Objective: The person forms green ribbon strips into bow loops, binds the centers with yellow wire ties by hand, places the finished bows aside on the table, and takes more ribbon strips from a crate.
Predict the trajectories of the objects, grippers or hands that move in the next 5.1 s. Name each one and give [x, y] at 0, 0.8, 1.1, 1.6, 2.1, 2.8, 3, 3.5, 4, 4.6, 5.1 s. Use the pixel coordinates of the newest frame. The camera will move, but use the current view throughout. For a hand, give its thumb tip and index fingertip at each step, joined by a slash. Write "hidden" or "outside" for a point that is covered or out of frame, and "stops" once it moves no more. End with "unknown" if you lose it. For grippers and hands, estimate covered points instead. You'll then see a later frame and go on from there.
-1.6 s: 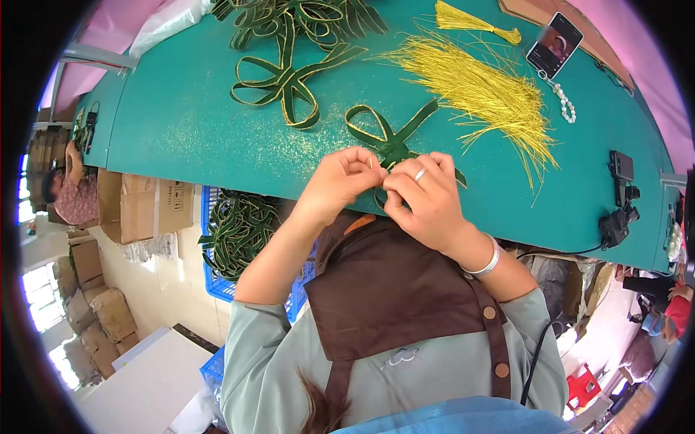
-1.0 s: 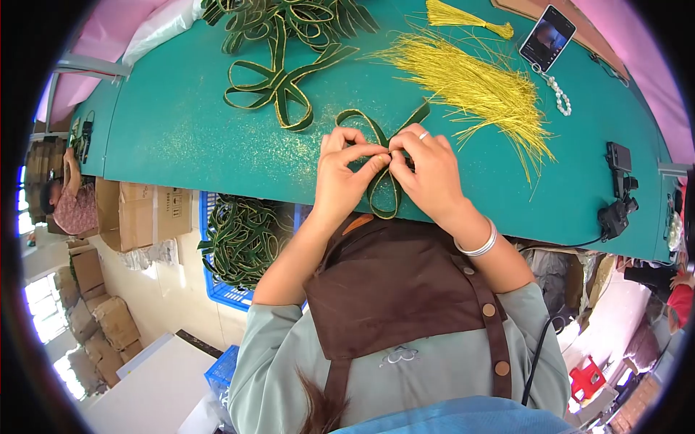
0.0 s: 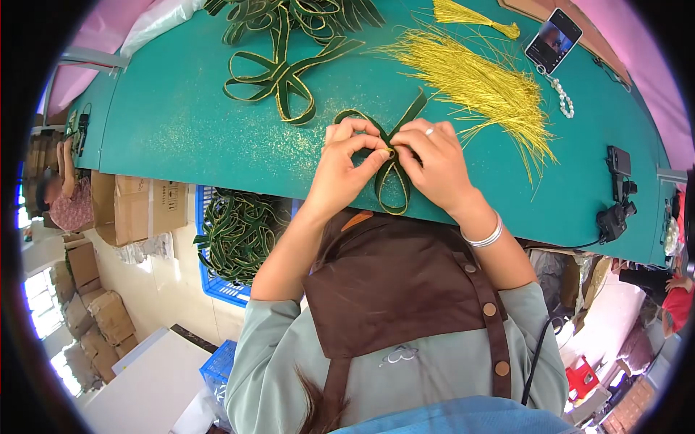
green ribbon bow with gold edges: [391, 152] [399, 151] [400, 155] [401, 155] [165, 222] hidden hidden hidden hidden hidden hidden
green ribbon bow with gold edges: [280, 72] [280, 72] [280, 72] [280, 72] [280, 72] [277, 69] [275, 68] [266, 53] [390, 134] [390, 135] [395, 137]
thin yellow wire tie: [391, 151] [404, 147] [418, 140] [411, 145] hidden hidden hidden hidden hidden hidden hidden
thin yellow wire tie: hidden hidden hidden hidden hidden [443, 133] [440, 117] [510, 109] [457, 119] [400, 138] [398, 141]
left hand: [385, 157]/[382, 150] [392, 154]/[394, 143] [410, 148]/[409, 142] [405, 150]/[404, 144] [158, 219]/[160, 225] [256, 81]/[258, 70] [254, 73]/[253, 67] [237, 65]/[239, 59] [375, 159]/[382, 162] [371, 143]/[376, 127] [381, 146]/[383, 127]
right hand: [399, 148]/[399, 145] [415, 147]/[416, 143] [426, 142]/[430, 138] [419, 154]/[419, 138] [441, 93]/[440, 89] [455, 126]/[452, 120] [457, 122]/[456, 116] [516, 110]/[515, 105] [472, 127]/[476, 123] [419, 140]/[420, 137] [414, 143]/[414, 139]

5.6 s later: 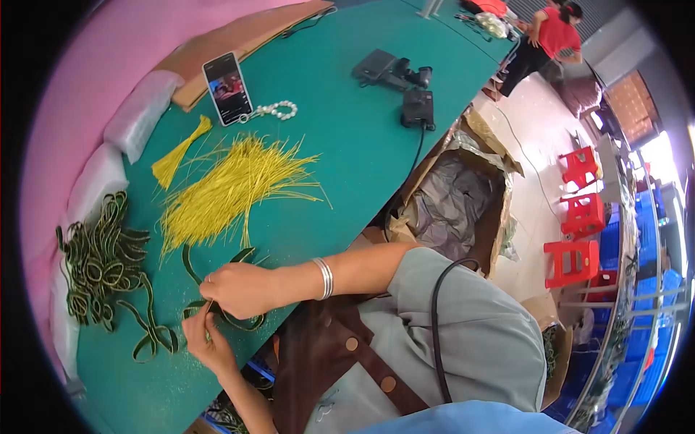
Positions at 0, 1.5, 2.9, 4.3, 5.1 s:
green ribbon bow with gold edges: [219, 297] [207, 307] stops
left hand: [211, 312]/[207, 305] [190, 332]/[185, 328] [213, 317]/[205, 313] [201, 304]/[194, 298] [209, 294]/[203, 292]
right hand: [224, 302]/[216, 296] [208, 290]/[206, 288] [214, 303]/[210, 302] [214, 298]/[207, 296] [204, 286]/[205, 287]

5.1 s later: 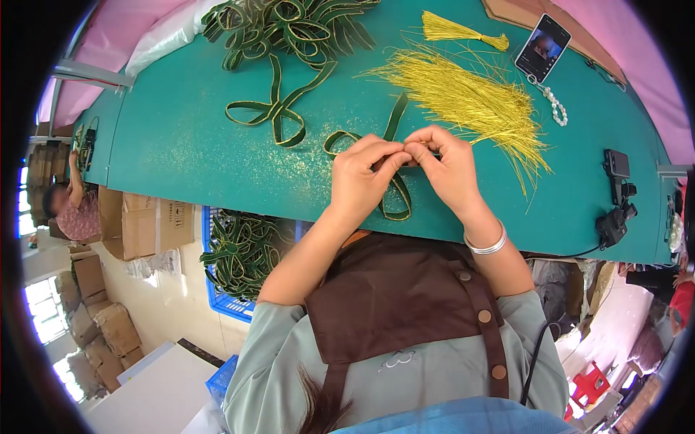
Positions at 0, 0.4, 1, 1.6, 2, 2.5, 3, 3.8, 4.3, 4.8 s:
green ribbon bow with gold edges: [386, 161] [385, 160] [384, 159] [377, 164] [380, 165] [376, 166] [378, 164] [389, 165] [387, 170] [383, 178]
thin yellow wire tie: [405, 150] [409, 147] [388, 180] [371, 179] [379, 164] [373, 164] [375, 166] [390, 163] [400, 156] hidden
left hand: [404, 154]/[400, 146] [399, 152]/[396, 148] [365, 170]/[368, 175] [362, 165]/[355, 164] [375, 168]/[368, 160] [371, 170]/[367, 164] [373, 172]/[369, 165] [378, 169]/[379, 160] [390, 163]/[388, 159] [382, 163]/[382, 158]
right hand: [409, 144]/[407, 145] [425, 148]/[419, 139] [405, 178]/[407, 177] [377, 192]/[377, 190] [384, 165]/[385, 164] [382, 166]/[383, 164] [384, 162]/[381, 159] [401, 163]/[400, 159] [409, 157]/[409, 153] [402, 180]/[404, 178]

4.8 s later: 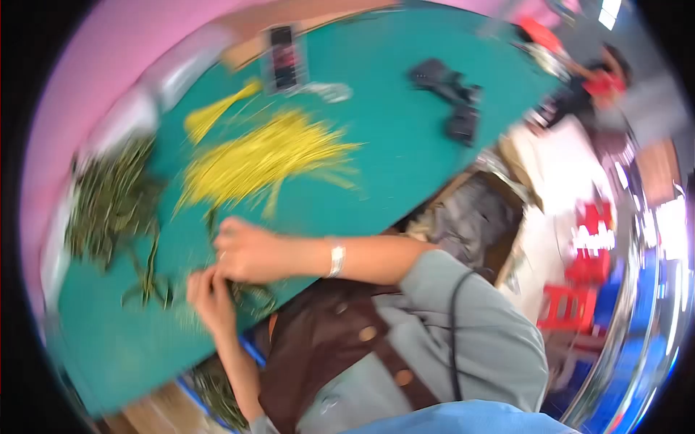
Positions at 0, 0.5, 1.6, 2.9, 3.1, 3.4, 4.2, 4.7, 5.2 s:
green ribbon bow with gold edges: [226, 280] [132, 389] hidden hidden hidden hidden hidden hidden hidden
green ribbon bow with gold edges: [147, 282] [147, 282] [147, 282] [147, 282] [147, 282] [147, 282] [133, 285] [210, 261] [212, 259]
thin yellow wire tie: hidden hidden hidden hidden hidden hidden [237, 200] [227, 251] [217, 255]
left hand: [219, 270]/[218, 266] [199, 357]/[192, 346] [292, 377]/[300, 350] [310, 433]/[325, 408] outside/[326, 407] [168, 415]/[179, 382] [137, 315]/[134, 305] [209, 292]/[204, 284] [207, 272]/[198, 260]
right hand: [235, 273]/[234, 270] [229, 198]/[230, 192] [234, 211]/[230, 202] [240, 200]/[241, 204] [242, 195]/[240, 198] [237, 181]/[234, 178] [241, 201]/[241, 197] [232, 246]/[228, 243] [228, 250]/[226, 248]

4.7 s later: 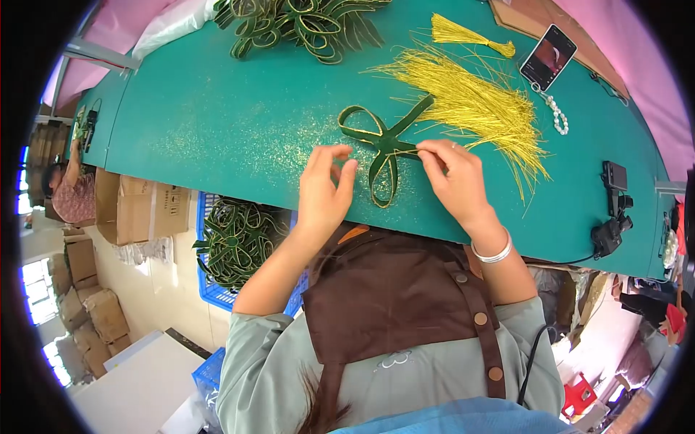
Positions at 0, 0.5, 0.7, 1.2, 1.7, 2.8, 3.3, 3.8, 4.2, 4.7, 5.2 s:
green ribbon bow with gold edges: [387, 142] [386, 142] [387, 142] [388, 141] [393, 142] [399, 144] [401, 144] [400, 145] [400, 145] [400, 145] [393, 146]
thin yellow wire tie: [413, 151] [395, 144] [391, 143] [388, 143] hidden [427, 142] [429, 146] [429, 147] [427, 145] [427, 146] [388, 169]
left hand: [350, 163]/[350, 153] [368, 147]/[374, 131] [370, 147]/[375, 132] [356, 139]/[359, 133] [410, 144]/[415, 128] [426, 149]/[425, 142] [425, 151]/[420, 147] [421, 153]/[417, 149] [416, 149]/[412, 146] [417, 152]/[415, 151] [383, 169]/[378, 169]
right hand: [422, 152]/[421, 147] [409, 150]/[410, 147] [406, 150]/[406, 147] [414, 150]/[415, 148] [407, 139]/[401, 139] [432, 139]/[425, 135] [432, 145]/[433, 145] [434, 143]/[435, 143] [449, 151]/[446, 136] [442, 152]/[445, 150] [393, 187]/[392, 186]

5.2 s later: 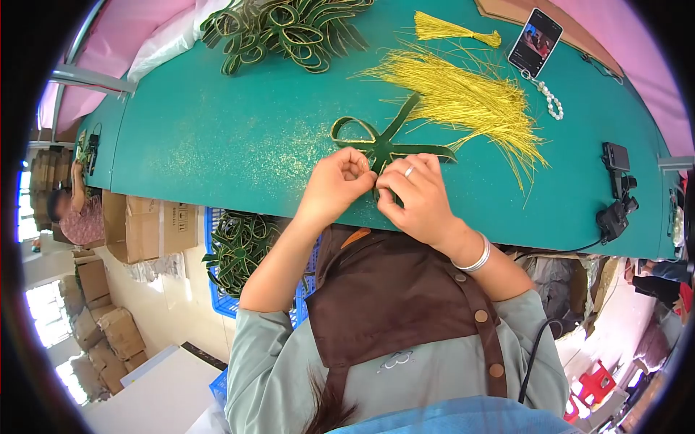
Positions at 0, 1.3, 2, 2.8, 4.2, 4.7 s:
green ribbon bow with gold edges: [382, 148] [387, 165] [387, 161] [390, 168] hidden hidden
thin yellow wire tie: [379, 171] [386, 164] [386, 160] [405, 155] hidden hidden
left hand: [375, 172]/[370, 171] [381, 171]/[377, 165] [380, 171]/[377, 162] [393, 159]/[392, 155] [228, 63]/[223, 51] [236, 5]/[214, 7]
right hand: [386, 189]/[384, 187] [389, 161]/[390, 155] [399, 161]/[398, 160] [416, 157]/[417, 151] [404, 111]/[408, 107] [430, 119]/[426, 117]

